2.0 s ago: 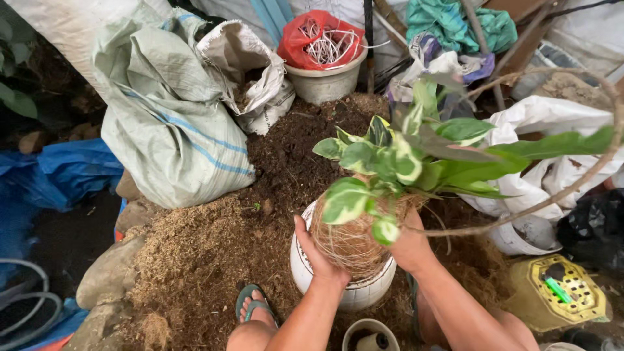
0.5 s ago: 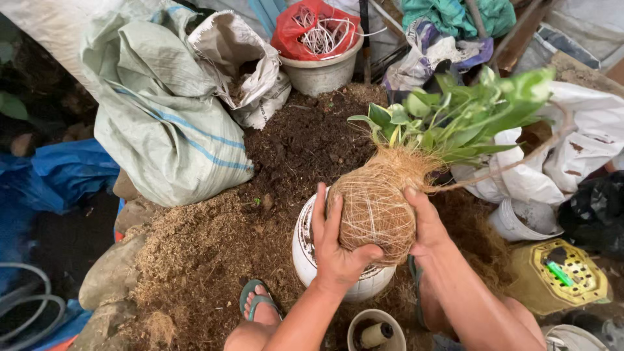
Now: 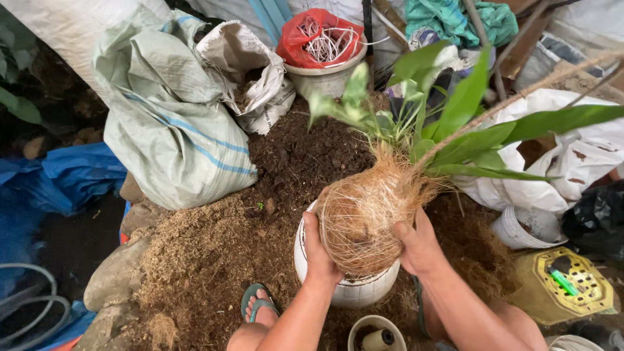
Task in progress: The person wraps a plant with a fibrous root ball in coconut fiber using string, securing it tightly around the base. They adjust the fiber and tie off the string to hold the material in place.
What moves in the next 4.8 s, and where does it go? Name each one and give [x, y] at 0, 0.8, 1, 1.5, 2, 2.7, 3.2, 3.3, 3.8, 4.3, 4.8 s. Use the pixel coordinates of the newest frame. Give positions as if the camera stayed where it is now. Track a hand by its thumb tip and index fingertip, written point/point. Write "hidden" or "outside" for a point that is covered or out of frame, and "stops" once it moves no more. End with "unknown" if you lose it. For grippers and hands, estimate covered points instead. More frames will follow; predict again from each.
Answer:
leafy plant with fiber-wrapped root ball and twine loop: [382, 195] [386, 198] [388, 196] [385, 198] [377, 206] [373, 204] [389, 199] [390, 197] [374, 208] [374, 213] [376, 222]
left hand: [306, 212]/[331, 194] [309, 212]/[317, 193] [335, 215]/[311, 186] [378, 238]/[332, 188] [358, 214]/[338, 194] [329, 204]/[312, 186] [362, 229]/[342, 197] [358, 229]/[341, 198] [366, 226]/[343, 201] [367, 225]/[354, 212] [381, 246]/[366, 217]
right hand: [402, 222]/[396, 186] [391, 221]/[397, 193] [390, 210]/[400, 186] [384, 210]/[398, 198] [376, 212]/[376, 197] [366, 216]/[376, 194] [388, 206]/[386, 188] [384, 209]/[384, 187] [379, 215]/[374, 204] [372, 234]/[367, 216] [387, 235]/[376, 214]

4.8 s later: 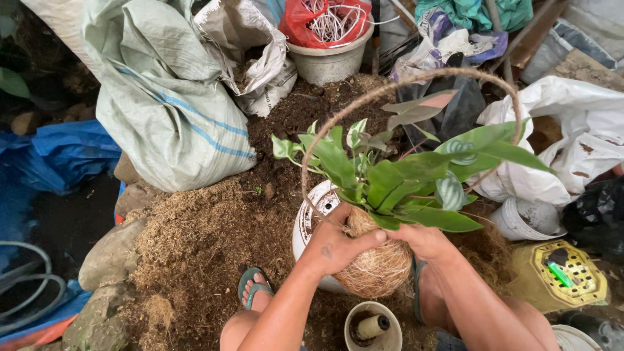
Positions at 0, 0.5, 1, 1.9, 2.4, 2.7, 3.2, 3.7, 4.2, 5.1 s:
leafy plant with fiber-wrapped root ball and twine loop: [378, 213] [384, 211] [382, 209] [366, 213] [362, 222] [365, 225] [370, 210] [371, 205] [363, 200] [359, 196]
left hand: [383, 237]/[368, 206] [367, 232]/[351, 196] [370, 230]/[354, 200] [382, 238]/[360, 195] [382, 247]/[363, 201] [382, 253]/[364, 208] [369, 234]/[355, 197] [371, 222]/[359, 202] [367, 209]/[351, 194] [365, 224]/[333, 181]
right hand: [389, 226]/[379, 204] [392, 224]/[379, 204] [392, 222]/[383, 193] [482, 127]/[468, 114] [468, 105]/[459, 86] [462, 81]/[459, 58] [402, 232]/[401, 186] [383, 217]/[379, 201] [381, 218]/[381, 187] [363, 227]/[377, 185]

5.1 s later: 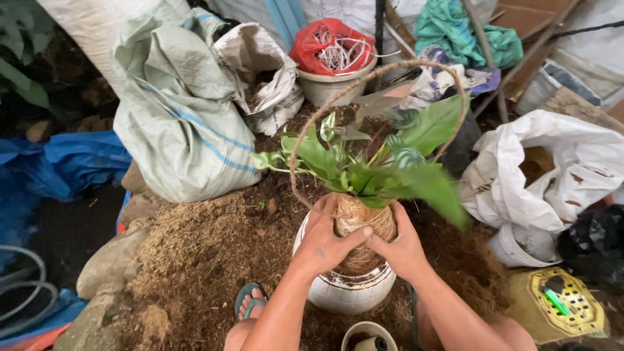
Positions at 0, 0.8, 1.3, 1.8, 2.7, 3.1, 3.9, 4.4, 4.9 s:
leafy plant with fiber-wrapped root ball and twine loop: [364, 207] [353, 200] [349, 203] [346, 209] [308, 224] [321, 225] [339, 216] [321, 195] [313, 216]
left hand: [369, 233]/[339, 192] [334, 217]/[330, 194] [341, 213]/[332, 196] [329, 215]/[321, 201] [312, 220]/[303, 217] [319, 221]/[311, 211] [343, 210]/[321, 210] [324, 192]/[295, 189] [316, 222]/[301, 222]
right hand: [366, 237]/[381, 198] [371, 248]/[391, 201] [372, 240]/[382, 202] [388, 238]/[394, 194] [467, 298]/[476, 288] [462, 299]/[465, 295] [404, 258]/[400, 237] [394, 253]/[391, 233] [493, 266]/[508, 266]

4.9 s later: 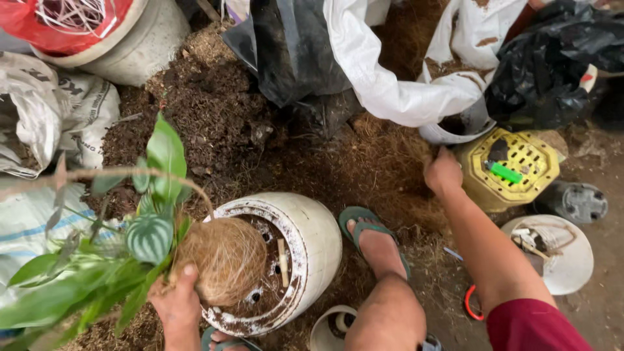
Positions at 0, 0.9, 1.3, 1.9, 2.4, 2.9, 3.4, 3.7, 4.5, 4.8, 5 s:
leafy plant with fiber-wrapped root ball and twine loop: [190, 253] [192, 237] [191, 245] [198, 235] [198, 228] [205, 223] [195, 214] [189, 207] [214, 231] [228, 223] [209, 215]
bunch of loose brown coconut fiber: [414, 171] [424, 183] [424, 181] [416, 188] [420, 174] [413, 168] [406, 181] [401, 189] [398, 189] [399, 192] [400, 195]
left hand: [192, 265]/[184, 266] [210, 249]/[185, 242] [227, 259]/[209, 252] [227, 264]/[203, 247] [230, 272]/[164, 254] [194, 271]/[165, 241] [208, 256]/[163, 232] [213, 249]/[155, 231] [252, 247]/[215, 240] [256, 247]/[230, 238] [243, 237]/[215, 237]
right hand: [425, 156]/[442, 144] [446, 158]/[451, 152] [449, 150]/[451, 146] [443, 156]/[439, 147] [463, 136]/[459, 127] [468, 119]/[465, 115] [446, 135]/[440, 126] [434, 145]/[429, 141] [415, 164]/[410, 159] stops

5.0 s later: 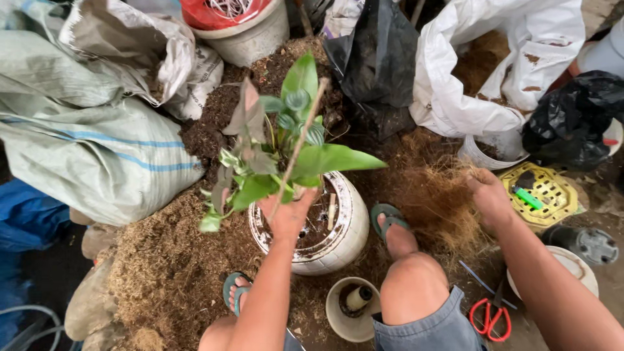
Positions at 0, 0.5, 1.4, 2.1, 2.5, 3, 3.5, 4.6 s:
bunch of loose brown coconut fiber: [447, 200] [451, 196] [408, 173] [415, 188] [491, 231] [465, 194] [460, 199] [458, 209]
left hand: [316, 192]/[288, 190] [304, 195]/[268, 192] [412, 177]/[402, 174] [405, 173]/[390, 178] [457, 201]/[432, 189] [448, 179]/[447, 174] [455, 194]/[425, 164] [452, 223]/[448, 172]
right hand: [467, 177]/[463, 175] [480, 168]/[476, 164] [487, 176]/[511, 156] [459, 234]/[452, 231] [521, 230]/[511, 224] [521, 191]/[487, 180] [468, 194]/[464, 189] [461, 210]/[452, 200]

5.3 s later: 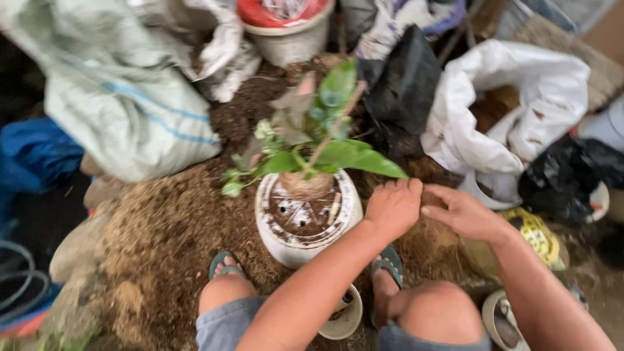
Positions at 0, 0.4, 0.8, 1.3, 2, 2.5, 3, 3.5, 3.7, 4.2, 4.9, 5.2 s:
bunch of loose brown coconut fiber: [424, 210] [336, 226] [325, 222] [324, 227] [319, 228] [320, 232] [320, 216] [330, 211] [303, 207] [317, 204] [320, 232] [318, 228]
left hand: [415, 199]/[410, 190] [323, 235]/[320, 230] [316, 241]/[319, 207] [308, 221]/[307, 217] [320, 239]/[308, 239] [321, 252]/[308, 245] [317, 227]/[313, 234] [310, 227]/[306, 238] [298, 203]/[302, 206] [309, 206]/[326, 210] [316, 215]/[323, 213] [304, 206]/[318, 208]
right hand: [420, 211]/[413, 187] [347, 229]/[350, 224] [328, 228]/[325, 220] [322, 226]/[321, 225] [326, 224]/[316, 191] [323, 238]/[315, 222] [333, 215]/[324, 199] [365, 201]/[355, 189] [412, 158]/[406, 149] [321, 215]/[324, 205] [322, 230]/[312, 216] [316, 240]/[309, 224]

